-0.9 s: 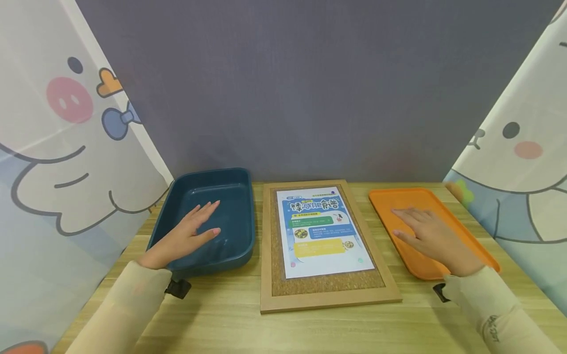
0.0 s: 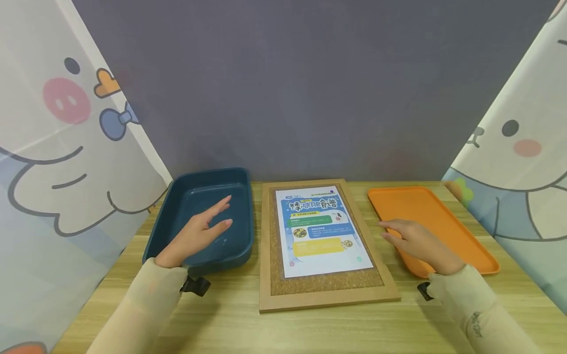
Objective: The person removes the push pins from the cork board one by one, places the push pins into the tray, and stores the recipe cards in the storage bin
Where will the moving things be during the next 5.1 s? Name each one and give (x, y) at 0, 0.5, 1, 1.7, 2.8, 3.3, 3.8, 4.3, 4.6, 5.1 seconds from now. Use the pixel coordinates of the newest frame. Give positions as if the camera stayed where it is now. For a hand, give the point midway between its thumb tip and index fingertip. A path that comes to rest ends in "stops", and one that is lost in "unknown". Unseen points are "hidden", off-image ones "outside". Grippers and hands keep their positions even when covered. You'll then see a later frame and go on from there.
left hand: (226, 211) (249, 213) (268, 217) (273, 217) (275, 228) (278, 232) (277, 237) (280, 239) (279, 239) (280, 248)
right hand: (385, 233) (379, 239) (374, 241) (366, 252) (364, 262) stops

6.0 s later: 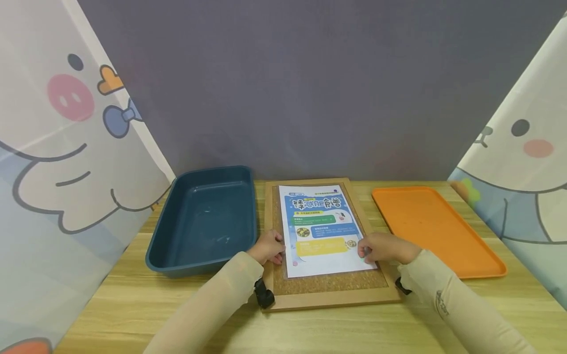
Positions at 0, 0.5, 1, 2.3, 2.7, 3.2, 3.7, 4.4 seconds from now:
pale green push pin: (363, 258) (363, 257) (364, 257) (363, 258) (365, 258) (370, 255) (376, 247) (390, 237)
right hand: (368, 266) (368, 265) (369, 266) (367, 264) (370, 264) (375, 260) (382, 253) (396, 242)

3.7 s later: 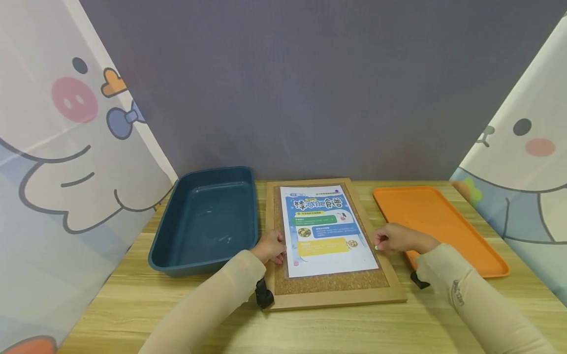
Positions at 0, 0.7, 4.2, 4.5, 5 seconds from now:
pale green push pin: (377, 247) (391, 237) (428, 237) stops
right hand: (383, 253) (397, 242) (421, 234) (404, 232) (371, 240)

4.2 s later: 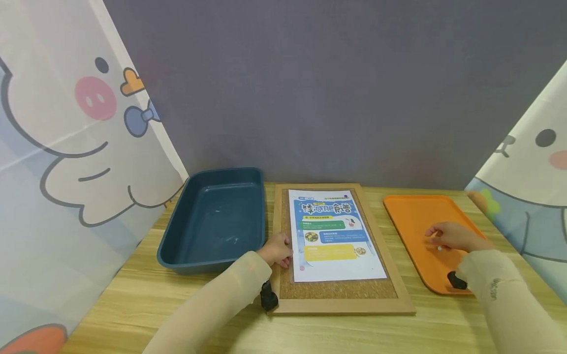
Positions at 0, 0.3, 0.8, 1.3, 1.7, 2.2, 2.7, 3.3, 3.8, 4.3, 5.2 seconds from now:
right hand: (432, 244) (414, 241) (380, 247) (353, 254) (334, 258) (314, 265) (303, 268) (303, 272) stops

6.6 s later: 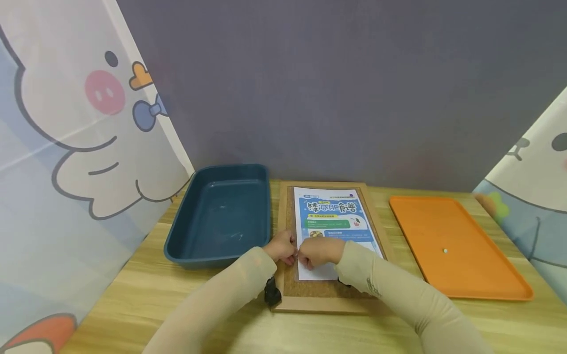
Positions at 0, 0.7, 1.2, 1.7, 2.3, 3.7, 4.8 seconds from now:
pink push pin: (307, 265) (307, 266) (306, 265) (305, 265) (306, 265) (326, 262) (363, 250)
right hand: (310, 273) (310, 273) (310, 272) (310, 272) (310, 271) (328, 267) (368, 255)

